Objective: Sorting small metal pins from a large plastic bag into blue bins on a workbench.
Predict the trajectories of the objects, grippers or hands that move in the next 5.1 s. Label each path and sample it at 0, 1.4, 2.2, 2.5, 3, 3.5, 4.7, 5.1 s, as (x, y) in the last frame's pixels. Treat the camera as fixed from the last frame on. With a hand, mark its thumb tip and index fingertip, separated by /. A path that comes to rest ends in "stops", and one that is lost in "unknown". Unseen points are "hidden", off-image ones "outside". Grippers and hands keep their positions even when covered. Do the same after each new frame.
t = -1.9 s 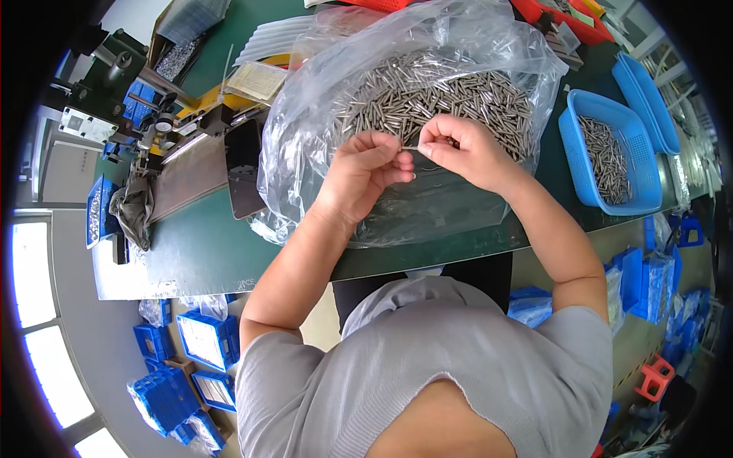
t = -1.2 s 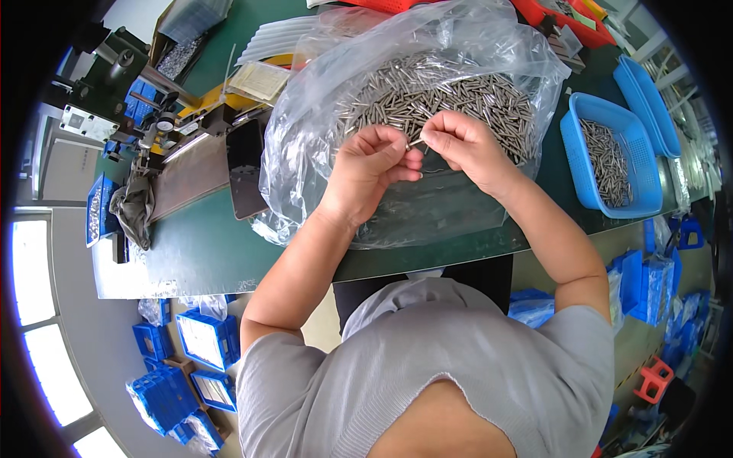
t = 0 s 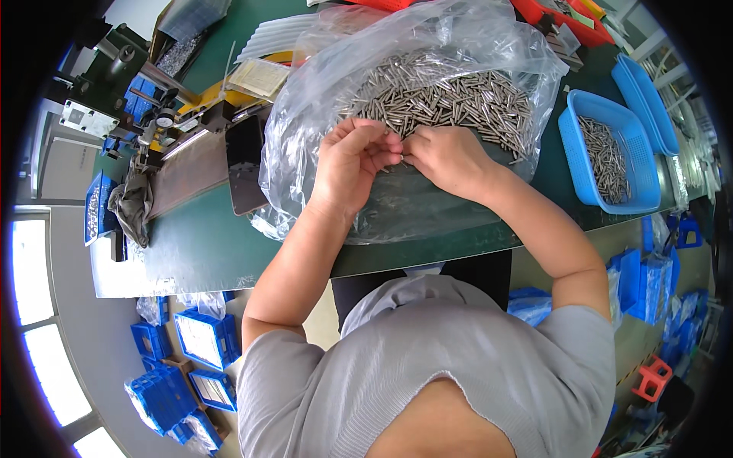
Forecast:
left hand: (375, 126)/(381, 128) (392, 141)/(397, 143) (367, 120)/(375, 120) unknown
right hand: (414, 158)/(418, 152) (515, 99)/(515, 98) (429, 127)/(425, 99) (413, 146)/(409, 128) (431, 163)/(427, 154) (435, 133)/(419, 128) (415, 140)/(429, 142) (424, 118)/(426, 126)

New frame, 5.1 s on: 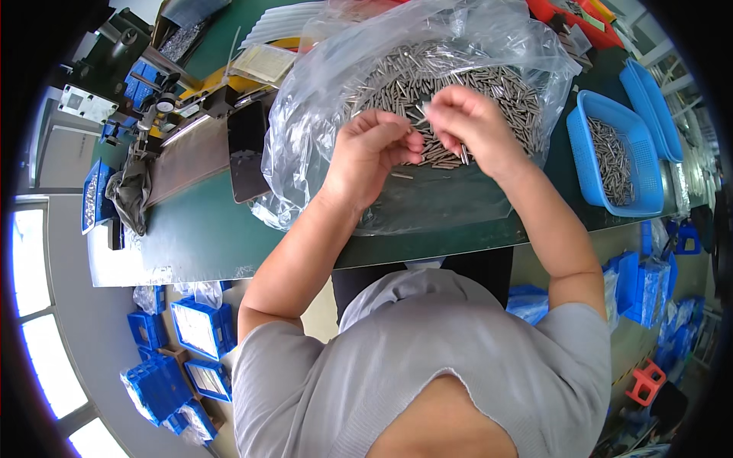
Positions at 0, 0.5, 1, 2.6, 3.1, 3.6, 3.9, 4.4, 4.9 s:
small metal pin: hidden hidden (430, 124) (427, 129) (418, 133) hidden hidden hidden hidden
left hand: (399, 121)/(404, 124) (370, 107)/(373, 108) (397, 121)/(405, 124) unknown
right hand: (433, 109)/(434, 118) (407, 179)/(409, 172) (444, 117)/(446, 116) (439, 122)/(444, 119) (429, 128)/(430, 125) (452, 92)/(445, 99) (410, 167)/(406, 157) (421, 165)/(424, 153) (448, 102)/(445, 114)

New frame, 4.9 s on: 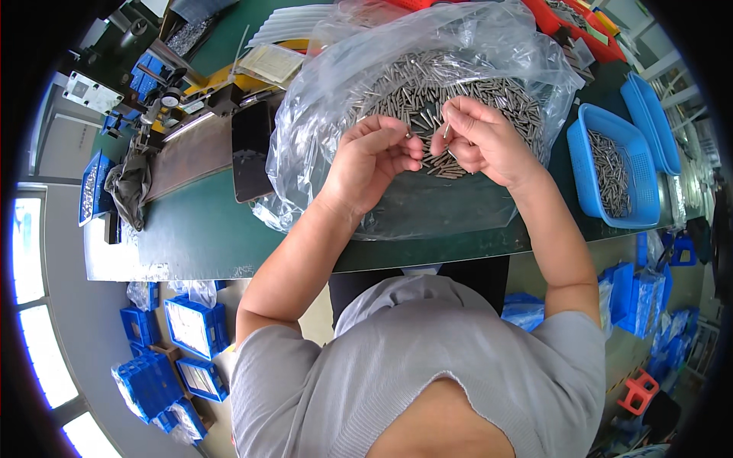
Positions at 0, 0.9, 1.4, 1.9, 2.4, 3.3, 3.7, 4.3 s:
small metal pin: hidden hidden hidden (426, 159) (425, 139) (424, 133) stops
left hand: (395, 125)/(407, 129) (415, 139)/(420, 143) (385, 120)/(390, 122) (388, 121)/(390, 122) (399, 129)/(407, 130) (411, 135)/(419, 137) (412, 133)/(419, 135) (411, 131)/(413, 133)
right hand: (453, 111)/(450, 123) (429, 142)/(433, 145) (464, 108)/(460, 114) (444, 159)/(439, 148) (439, 146)/(438, 144) (433, 131)/(427, 130) stops

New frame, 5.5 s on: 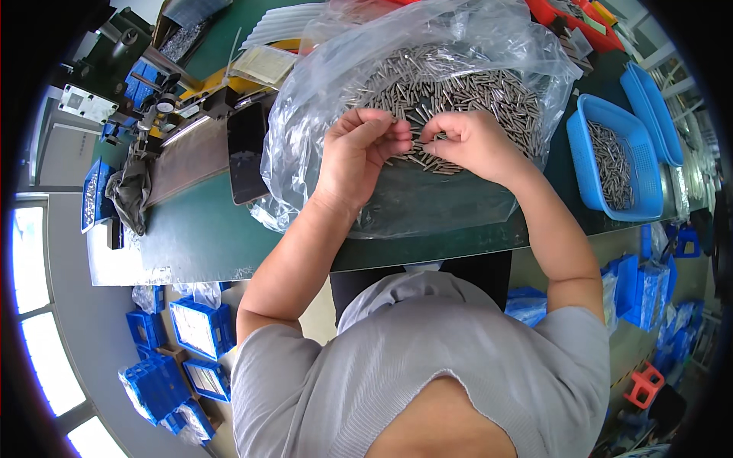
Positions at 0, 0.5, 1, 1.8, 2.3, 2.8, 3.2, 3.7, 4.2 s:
small metal ring gauge: hidden (401, 125) (419, 141) hidden hidden hidden (419, 138) stops
left hand: (380, 116)/(388, 117) (386, 120)/(394, 121) (410, 134)/(416, 139) (411, 136)/(417, 139) (386, 119)/(393, 122) (387, 120)/(392, 122) (405, 132)/(413, 133) stops
right hand: (432, 148)/(431, 141) (437, 148)/(441, 141) (436, 124)/(441, 127) (423, 135)/(430, 137) (451, 107)/(450, 121) (431, 159)/(438, 155) (434, 124)/(432, 123) stops

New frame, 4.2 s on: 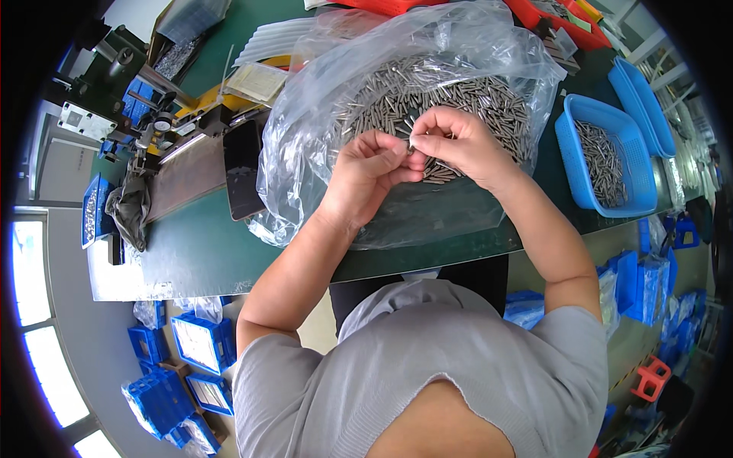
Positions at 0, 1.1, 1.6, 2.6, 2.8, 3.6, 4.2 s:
left hand: (397, 144)/(403, 146) (388, 139)/(392, 139) (387, 138)/(393, 139) (406, 152)/(409, 156) (408, 151)/(408, 153) (383, 135)/(388, 137) (386, 138)/(391, 140)
right hand: (420, 137)/(417, 138) (564, 112)/(566, 100) (445, 155)/(442, 147) (423, 151)/(433, 150) (416, 154)/(430, 155) (453, 116)/(447, 113) (433, 148)/(438, 141)

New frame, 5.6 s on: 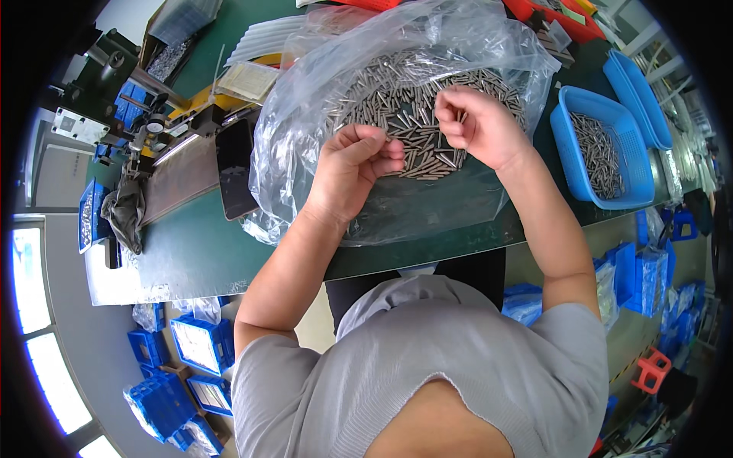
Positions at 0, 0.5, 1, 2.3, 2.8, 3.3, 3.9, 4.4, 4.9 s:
small metal ring gauge: hidden hidden (401, 149) hidden (387, 133) (400, 142) (399, 143) (387, 134) hidden
left hand: (374, 133)/(382, 135) (372, 132)/(379, 133) (392, 142)/(396, 144) unknown
right hand: (448, 96)/(440, 107) (414, 150)/(421, 140) (415, 128)/(414, 129) (416, 144)/(420, 138) (412, 142)/(411, 141) (419, 122)/(413, 121) (414, 131)/(411, 130) (438, 98)/(432, 102) (417, 144)/(418, 142)

